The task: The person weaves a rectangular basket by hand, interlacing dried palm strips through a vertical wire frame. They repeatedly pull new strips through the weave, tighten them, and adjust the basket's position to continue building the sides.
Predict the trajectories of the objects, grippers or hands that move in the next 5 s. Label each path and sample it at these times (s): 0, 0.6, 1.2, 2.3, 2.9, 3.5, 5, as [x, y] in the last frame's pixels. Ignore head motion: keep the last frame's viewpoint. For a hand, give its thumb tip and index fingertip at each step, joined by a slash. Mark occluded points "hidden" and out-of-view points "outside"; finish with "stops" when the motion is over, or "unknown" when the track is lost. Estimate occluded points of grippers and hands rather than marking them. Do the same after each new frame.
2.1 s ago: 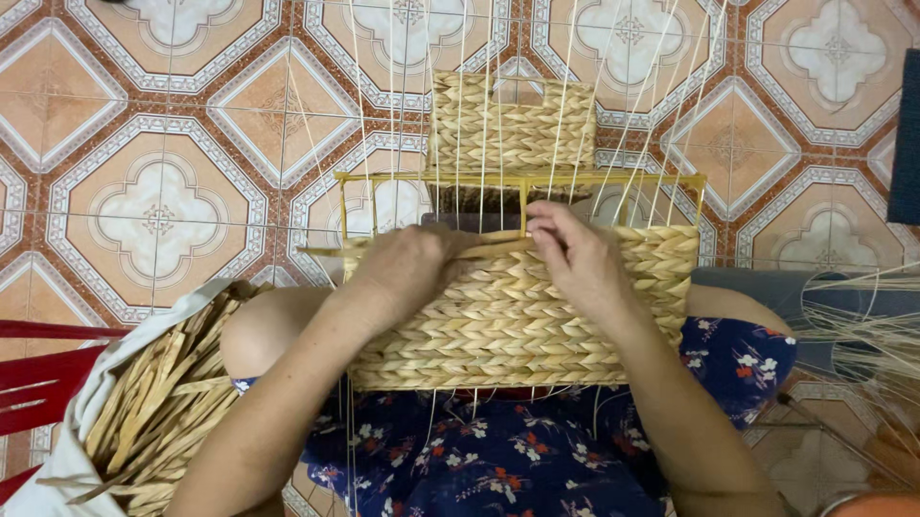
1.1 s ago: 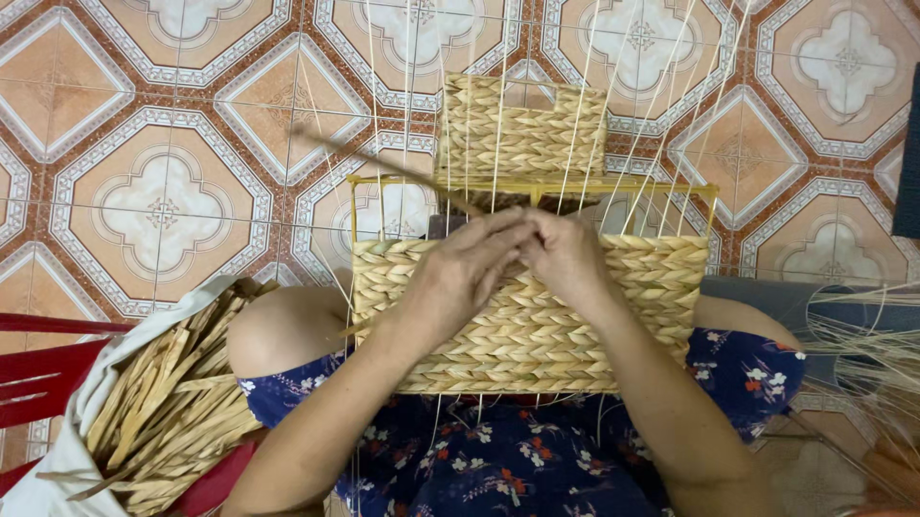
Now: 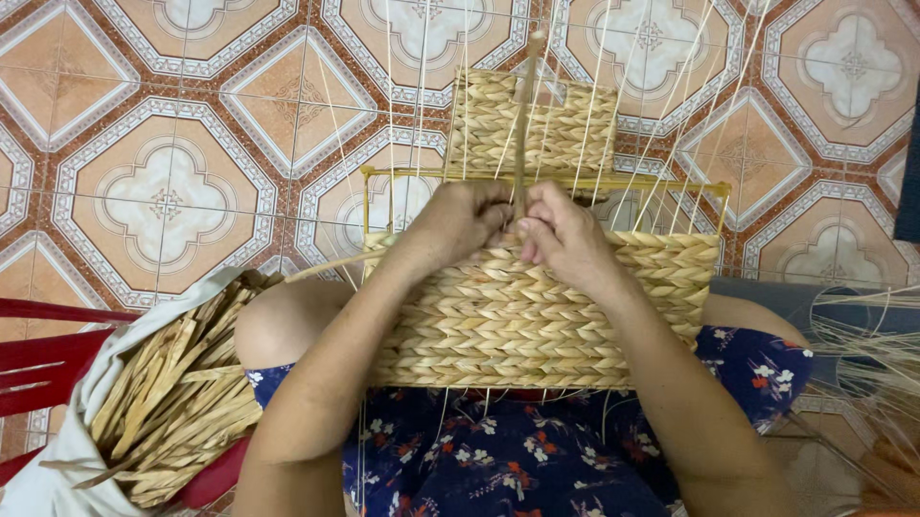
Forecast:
short dried palm strip: [523, 129] [473, 257] [394, 155] hidden [444, 173] hidden [394, 245]
tapered dried palm strip: [338, 263] hidden hidden [339, 249] [325, 225] [310, 298] [372, 286]
left hand: [511, 210]/[509, 210] [443, 248]/[450, 225] [476, 226]/[456, 216] [442, 252]/[449, 235] [449, 235]/[441, 227] [424, 236]/[400, 214] [303, 195]/[287, 184]
right hand: [525, 218]/[522, 211] [507, 224]/[510, 217] [490, 220]/[487, 217] [494, 206]/[490, 204] [480, 215]/[478, 213] [464, 229]/[460, 219] [513, 232]/[505, 206]

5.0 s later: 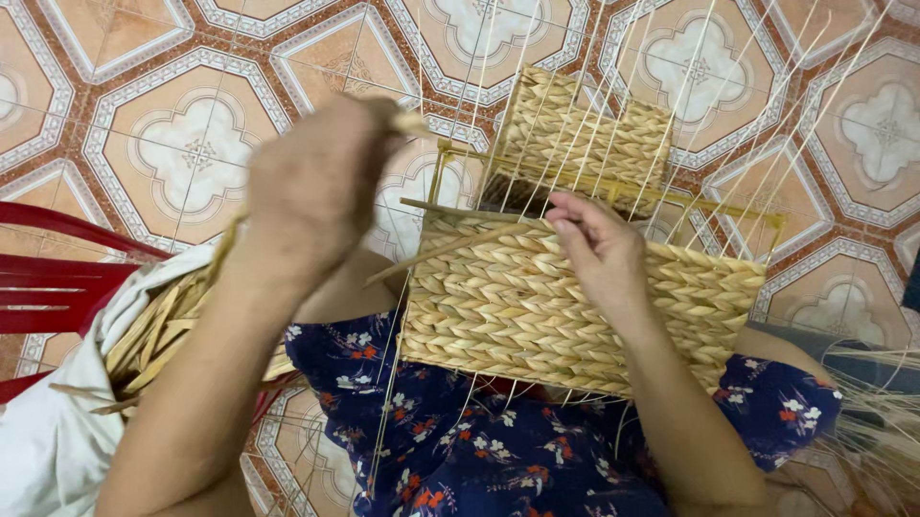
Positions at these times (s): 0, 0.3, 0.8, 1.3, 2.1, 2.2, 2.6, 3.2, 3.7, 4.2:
short dried palm strip: [467, 214] [421, 206] hidden hidden [423, 195] [471, 194] [527, 135] [462, 218] hidden hidden
long pale dried palm strip: [244, 215] [343, 251] [354, 243] [351, 242] [438, 229] [437, 229] [303, 300] [467, 235] [299, 176] [431, 124]
left hand: [390, 151]/[376, 138] [516, 214]/[517, 196] [510, 227]/[507, 217] [508, 218]/[502, 211] [470, 208]/[465, 204] [468, 182]/[458, 175] [502, 197]/[497, 194] [455, 234]/[456, 189] [453, 209]/[441, 171] [487, 144]/[483, 163]
right hand: [560, 226]/[556, 200] [535, 216]/[538, 211] [543, 236]/[543, 240] [528, 249]/[531, 245] [496, 210]/[495, 197] [490, 212]/[489, 206] [515, 201]/[515, 195] [501, 199]/[501, 195] [470, 213]/[474, 207] [502, 194]/[496, 182]

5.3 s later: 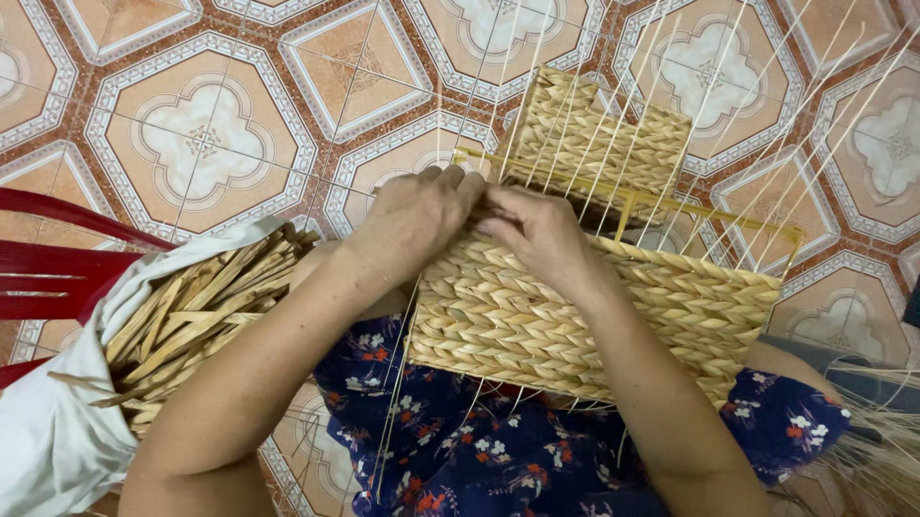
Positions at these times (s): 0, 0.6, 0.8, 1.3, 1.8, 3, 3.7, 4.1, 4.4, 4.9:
short dried palm strip: hidden [516, 129] [434, 166] [445, 214] [430, 204] hidden hidden hidden hidden hidden
long pale dried palm strip: hidden hidden hidden [459, 234] [437, 240] hidden hidden hidden hidden hidden
long yellowish dried palm strip: hidden hidden hidden hidden hidden [320, 220] [354, 183] [368, 162] [379, 145] [399, 116]
left hand: [454, 209]/[459, 190] [489, 188]/[485, 190] [495, 209]/[488, 199] [411, 222]/[404, 198] [239, 274]/[218, 264] [470, 216]/[467, 204] [468, 219]/[464, 216] [458, 245]/[461, 213] [435, 209]/[431, 194] [448, 233]/[424, 214]
right hand: [486, 224]/[479, 208] [497, 198]/[494, 188] [493, 211]/[482, 200] [498, 215]/[495, 190] [580, 263]/[569, 246] [508, 224]/[508, 221] [504, 212]/[503, 213] [495, 184]/[497, 188] [464, 217]/[461, 208] [470, 195]/[476, 182]

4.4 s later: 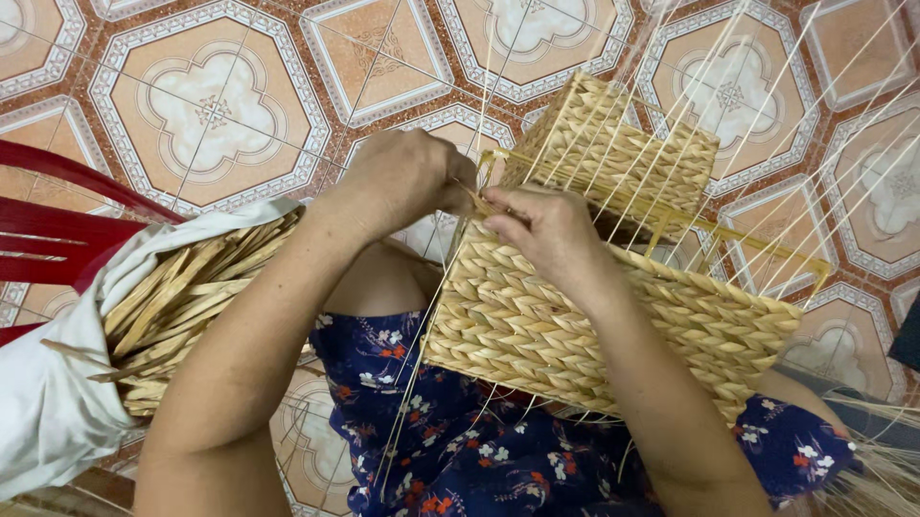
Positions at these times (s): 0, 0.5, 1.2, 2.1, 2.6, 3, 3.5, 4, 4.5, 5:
long pale dried palm strip: hidden hidden [468, 241] [455, 237] [455, 237] [455, 237] [446, 219] [446, 207] [438, 186] [415, 178]
long yellowish dried palm strip: [418, 134] [442, 107] [443, 129] [472, 160] [384, 140] [283, 124] [367, 154] [365, 168] [366, 163] [364, 145]
left hand: [468, 205]/[465, 188] [481, 230]/[459, 208] [456, 213]/[452, 217] [417, 178]/[421, 170] [369, 135]/[376, 141] [290, 154]/[285, 144] [466, 251]/[452, 228] [454, 225]/[455, 218] [464, 206]/[453, 194] [461, 209]/[455, 200]
right hand: [494, 215]/[492, 205] [502, 193]/[509, 180] [498, 198]/[507, 180] [516, 194]/[502, 185] [513, 200]/[499, 189] [458, 203]/[467, 186] [445, 188]/[452, 181] [450, 186]/[448, 181] [455, 181]/[454, 179] [453, 179]/[455, 175]

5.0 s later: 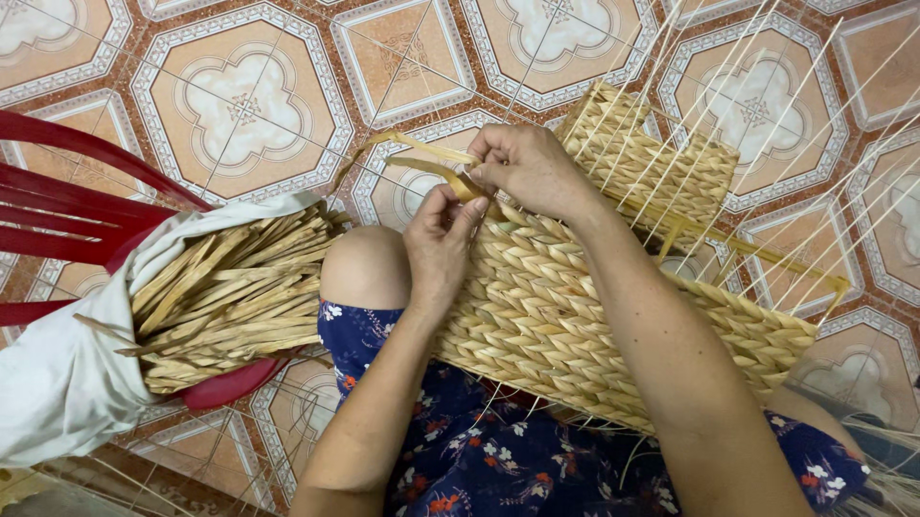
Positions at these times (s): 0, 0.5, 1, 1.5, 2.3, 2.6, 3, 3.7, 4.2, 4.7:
rectangular woven basket on a wire frame: [625, 309] [625, 306] [626, 310] [623, 308] [601, 300] [545, 276] [527, 265] [523, 277] [512, 274] [625, 305]
long yellowish dried palm strip: [391, 138] [384, 148] [407, 195] [406, 184] [409, 174] [386, 178] [402, 163] [401, 174] [389, 160] [443, 168]
thin white rattan cord: hidden hidden hidden hidden hidden hidden hidden hidden outside [818, 365]
left hand: [481, 204]/[476, 196] [480, 191]/[480, 192] [495, 212]/[501, 206] [492, 214]/[501, 209] [469, 184]/[467, 180] [447, 183]/[449, 189] [442, 178]/[440, 177] [436, 181]/[435, 182] [409, 183]/[402, 181] [685, 388]/[723, 350]
right hand: [475, 175]/[477, 171] [479, 176]/[479, 174] [537, 199]/[541, 170] [525, 191]/[543, 169] [541, 216]/[527, 207] [623, 246]/[614, 250] [837, 348]/[830, 337] [839, 424]/[849, 422] outside [720, 458]/[742, 435]

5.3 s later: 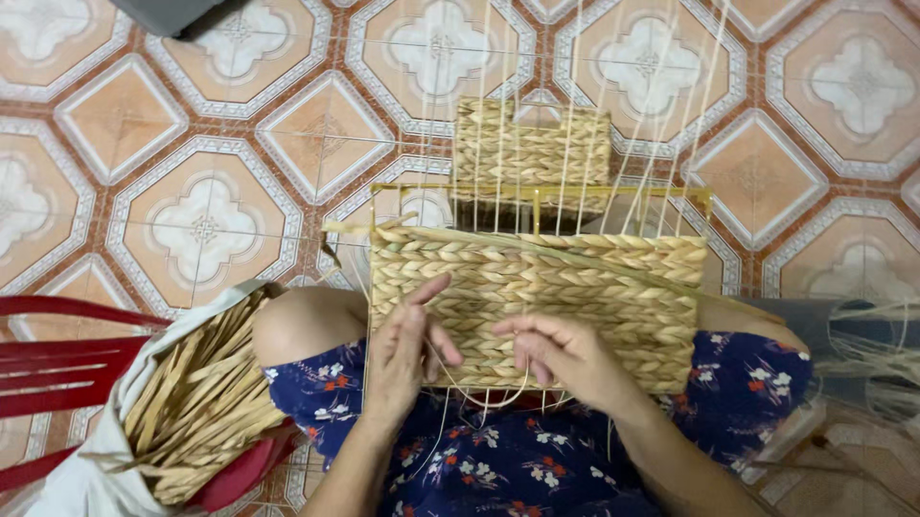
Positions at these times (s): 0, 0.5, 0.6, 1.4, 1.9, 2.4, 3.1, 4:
long yellowish dried palm strip: [338, 230] [338, 230] [338, 230] [338, 230] [338, 230] [338, 230] [315, 217] [491, 189]
thin white rattan cord: [486, 404] [468, 366] [470, 366] [367, 276] [339, 274] [325, 280] [310, 306] [317, 300]
left hand: [415, 309]/[440, 279] [455, 311]/[481, 286] [461, 313]/[488, 293] [290, 291]/[328, 281] [337, 303]/[350, 289] [362, 253]/[359, 250] [357, 221]/[361, 225] [381, 229]/[390, 212]
right hand: [528, 335]/[507, 324] [493, 371]/[472, 360] [493, 370]/[475, 357] [459, 236]/[449, 236] [348, 177]/[346, 181] [349, 208]/[351, 208] [358, 205]/[348, 192] [455, 199]/[445, 196]

